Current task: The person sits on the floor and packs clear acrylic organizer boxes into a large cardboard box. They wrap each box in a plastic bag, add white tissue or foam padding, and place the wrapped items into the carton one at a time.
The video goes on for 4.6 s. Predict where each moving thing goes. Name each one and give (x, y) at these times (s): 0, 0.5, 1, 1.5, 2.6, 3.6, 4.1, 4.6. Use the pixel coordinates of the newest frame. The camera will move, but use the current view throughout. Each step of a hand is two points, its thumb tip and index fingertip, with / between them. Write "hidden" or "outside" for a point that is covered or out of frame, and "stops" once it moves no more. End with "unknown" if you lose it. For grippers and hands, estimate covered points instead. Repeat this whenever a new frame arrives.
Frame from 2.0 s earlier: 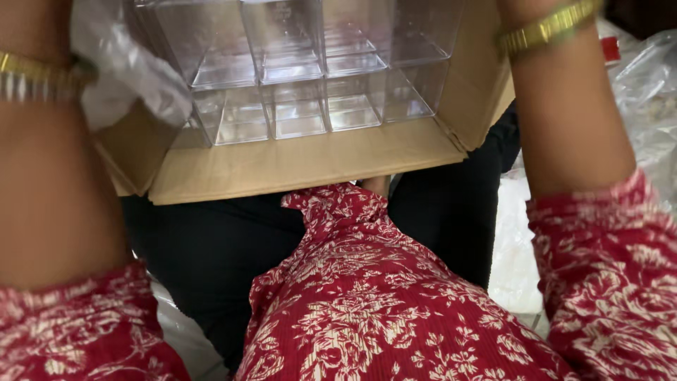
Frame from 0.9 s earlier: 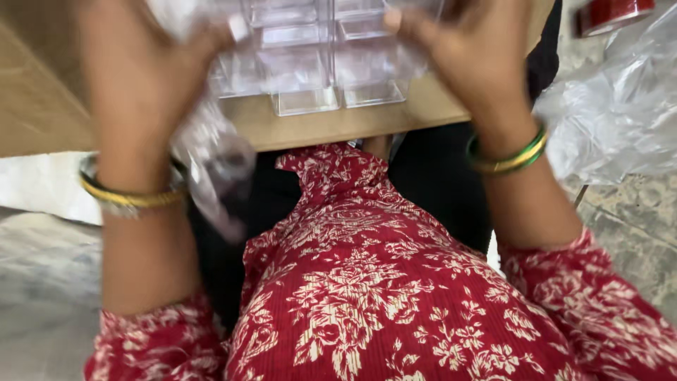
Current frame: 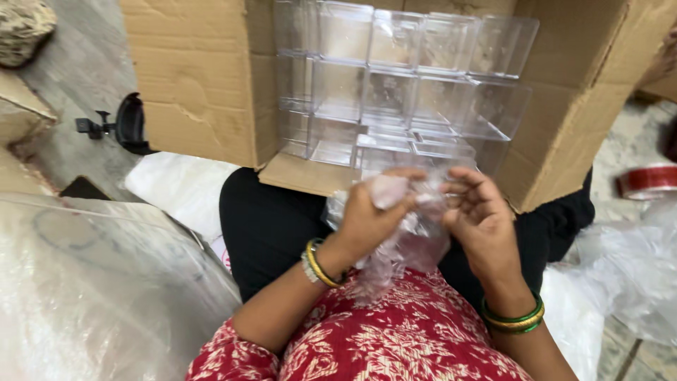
bunch of thin clear plastic bags: (389, 233) (387, 219) (369, 235) (372, 202) (403, 226) (400, 234) (372, 222) (378, 223)
clear acrylic box: (439, 185) (439, 185) (439, 185) (433, 184) (432, 317) (639, 271) (614, 258) (614, 258)
thin clear plastic bag: hidden hidden (389, 270) (393, 200) (432, 310) (641, 270) (617, 258) (617, 258)
left hand: (418, 194)/(422, 173) (389, 190)/(387, 196) (370, 207)/(376, 206) (407, 185)/(403, 175) (436, 218)/(427, 223) (415, 218)/(414, 205) (383, 204)/(373, 183) (376, 210)/(365, 193)
right hand: (443, 206)/(448, 189) (448, 207)/(439, 220) (450, 313)/(435, 306) (459, 181)/(456, 157) (463, 273)/(458, 260) (615, 261)/(642, 264) (407, 223)/(410, 213) (413, 211)/(420, 184)

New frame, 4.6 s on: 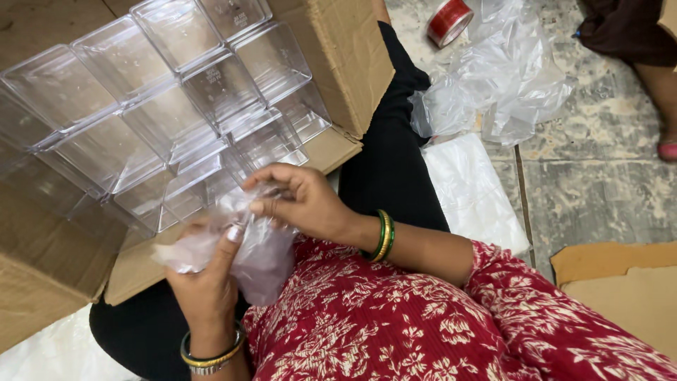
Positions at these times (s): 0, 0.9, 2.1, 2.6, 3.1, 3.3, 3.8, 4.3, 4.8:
bunch of thin clear plastic bags: (241, 246) (243, 260) (202, 257) (219, 275) (215, 265) (235, 247) (276, 237) (280, 235) (268, 245)
clear acrylic box: (206, 196) (206, 196) (222, 198) (259, 224) (321, 303) (362, 272) (505, 115) hidden hidden
thin clear plastic bag: hidden (280, 249) (177, 189) (220, 248) (315, 298) (354, 264) (505, 115) hidden hidden
left hand: (231, 236)/(211, 228) (190, 238)/(222, 241) (172, 209)/(180, 208) (223, 228)/(216, 215) (285, 200)/(280, 219) (282, 194)/(279, 212) (266, 198)/(264, 173) (278, 198)/(260, 178) (233, 200)/(240, 200)
right hand: (260, 211)/(248, 182) (264, 190)/(260, 210) (256, 167)/(233, 150) (285, 183)/(253, 180) (326, 224)/(300, 233) (375, 219)/(346, 206) (511, 121)/(543, 115) (292, 207)/(290, 184) (294, 181)/(291, 194)

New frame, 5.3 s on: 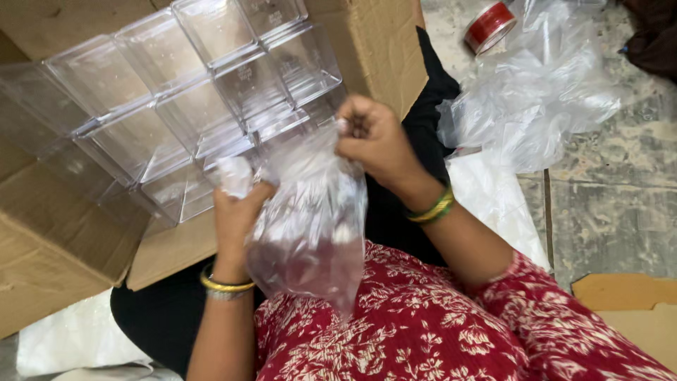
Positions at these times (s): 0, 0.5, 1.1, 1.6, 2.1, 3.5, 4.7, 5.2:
bunch of thin clear plastic bags: (238, 185) (245, 176) (248, 189) (298, 193) (316, 224) (255, 250) (202, 200) (271, 218)
clear acrylic box: (288, 138) (293, 149) (321, 194) (362, 268) (539, 133) hidden hidden hidden
clear acrylic box: (227, 164) (227, 164) (227, 164) (227, 164) (227, 164) (227, 164) (277, 211) (382, 204)
thin clear plastic bag: (312, 222) (315, 187) (334, 211) (359, 262) (539, 133) hidden hidden hidden
thin clear plastic bag: hidden hidden hidden hidden hidden (274, 230) (267, 240) (381, 195)
left hand: (265, 178)/(258, 172) (257, 148)/(254, 150) (267, 171)/(271, 169) (313, 178)/(310, 194) (312, 186)/(312, 168) (236, 224)/(245, 208) (244, 207)/(244, 202) (287, 195)/(273, 180)
right hand: (334, 137)/(338, 120) (326, 130)/(311, 113) (327, 178)/(315, 153) (377, 204)/(340, 209) (559, 133)/(587, 143) (319, 165)/(324, 187) (316, 161)/(292, 164) (410, 179)/(387, 164)

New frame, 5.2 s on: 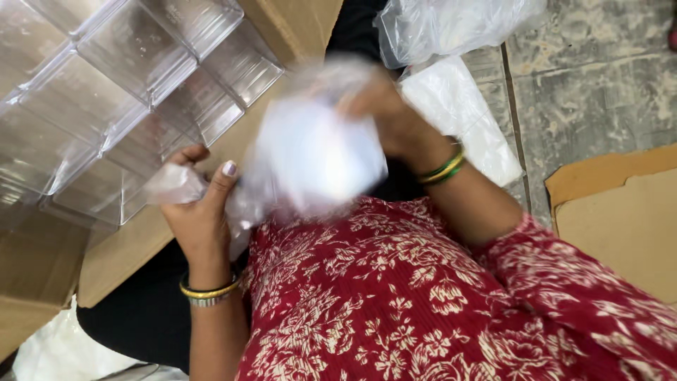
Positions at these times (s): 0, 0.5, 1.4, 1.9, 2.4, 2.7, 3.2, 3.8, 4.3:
bunch of thin clear plastic bags: (217, 196) (222, 192) (200, 204) (198, 197) (189, 193) (194, 203) (189, 184) (221, 173) (172, 251)
clear acrylic box: (323, 148) outside hidden hidden hidden hidden hidden hidden hidden
clear acrylic box: hidden hidden (54, 96) (54, 96) (54, 96) (54, 96) (54, 96) (139, 58) (222, 159)
thin clear plastic bag: (317, 138) outside hidden hidden hidden hidden hidden hidden hidden
thin clear plastic bag: hidden hidden hidden hidden hidden (206, 169) (157, 87) (99, 112) (148, 199)
left hand: (226, 166)/(204, 152) (220, 159)/(203, 139) (155, 173)/(145, 168) (127, 154)/(158, 149) (109, 155)/(143, 151) (141, 153)/(176, 163) (102, 99)/(100, 108) (150, 104)/(146, 100) (161, 180)/(142, 164)

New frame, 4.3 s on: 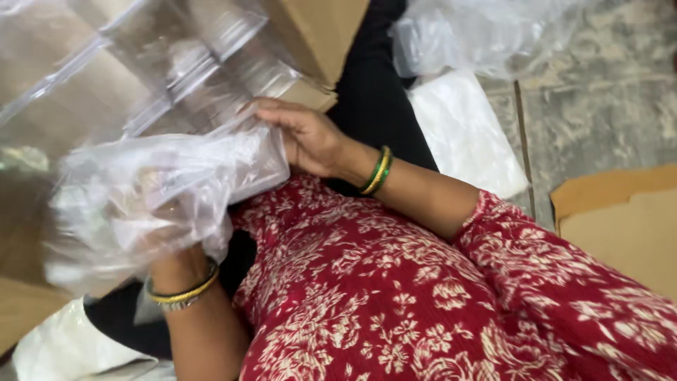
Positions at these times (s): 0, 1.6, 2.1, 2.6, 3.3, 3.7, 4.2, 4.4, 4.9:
bunch of thin clear plastic bags: (185, 249) hidden (177, 235) (193, 222) (199, 213) (178, 188) (175, 177) (230, 209) (266, 168)
clear acrylic box: (238, 159) (493, 20) hidden hidden hidden hidden hidden hidden hidden
clear acrylic box: hidden hidden hidden (143, 81) (143, 81) (143, 81) (141, 87) (213, 116) (331, 216)
thin clear plastic bag: (164, 196) (493, 20) hidden hidden hidden hidden hidden hidden hidden
thin clear plastic bag: hidden hidden hidden hidden (207, 179) (203, 123) (176, 132) (238, 117) (329, 220)
right hand: (268, 112)/(241, 114) (499, 41)/(509, 24) outside (204, 125)/(208, 127) (189, 99)/(201, 113) (152, 40)/(134, 12) (166, 35)/(136, 6) (201, 62)/(171, 48) (306, 177)/(285, 191)

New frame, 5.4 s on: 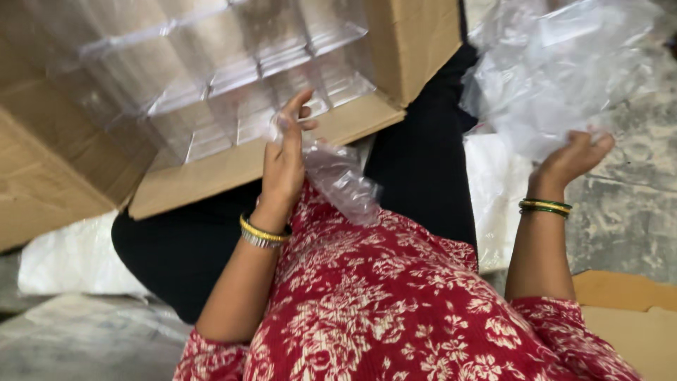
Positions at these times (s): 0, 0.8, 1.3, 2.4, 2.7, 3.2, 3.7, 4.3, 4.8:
bunch of thin clear plastic bags: (333, 175) (300, 169) (280, 146) (198, 130) (209, 135) (236, 130) (268, 148) (294, 155) (292, 165)
clear acrylic box: (550, 111) (519, 90) (519, 90) hidden hidden hidden hidden hidden hidden
clear acrylic box: hidden (217, 51) (217, 51) (171, 64) (182, 72) (288, 143) (396, 216) (543, 109) (546, 112)
thin clear plastic bag: (550, 111) (519, 90) (519, 90) hidden hidden hidden hidden hidden hidden
thin clear plastic bag: hidden hidden (285, 141) (89, 61) (119, 79) (244, 162) (395, 211) (546, 106) (546, 112)
left hand: (287, 118)/(307, 99) (230, 122)/(270, 95) (236, 119)/(240, 122) (144, 88)/(113, 73) (152, 79)/(129, 64) (263, 130)/(267, 120) (337, 133)/(336, 147) (270, 118)/(272, 96) (278, 126)/(280, 99)
right hand: (572, 130)/(595, 117) (303, 117)/(316, 109) (309, 115)/(308, 79) (189, 40)/(160, 15) (214, 51)/(185, 20) (317, 107)/(291, 91) (385, 161)/(345, 164) (558, 125)/(586, 113) (492, 81)/(500, 76)

